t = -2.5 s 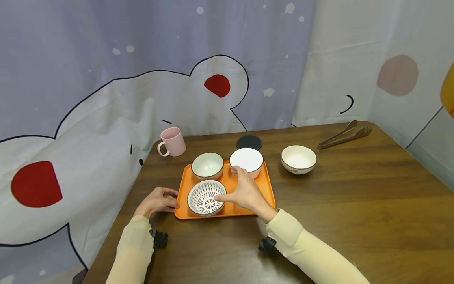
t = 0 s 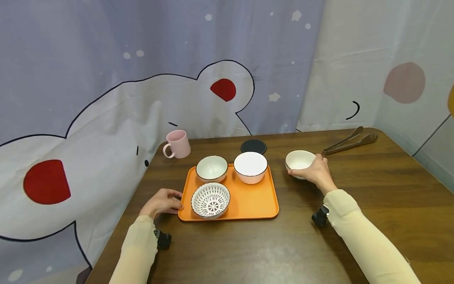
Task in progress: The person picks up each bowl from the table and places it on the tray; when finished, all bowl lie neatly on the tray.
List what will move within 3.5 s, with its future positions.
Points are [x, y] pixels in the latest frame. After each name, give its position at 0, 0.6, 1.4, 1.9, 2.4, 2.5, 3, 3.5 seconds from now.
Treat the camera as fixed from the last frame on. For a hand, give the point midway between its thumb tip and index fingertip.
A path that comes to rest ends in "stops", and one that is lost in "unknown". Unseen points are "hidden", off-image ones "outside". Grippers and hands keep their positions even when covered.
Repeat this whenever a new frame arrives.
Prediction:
cream bowl with thin dark rim: [302, 163] [303, 163] [301, 166] [295, 171] [290, 176] [288, 176] [281, 183] [271, 188]
right hand: [299, 163] [300, 163] [298, 166] [292, 170] [287, 176] [286, 177] [278, 183] [269, 189]

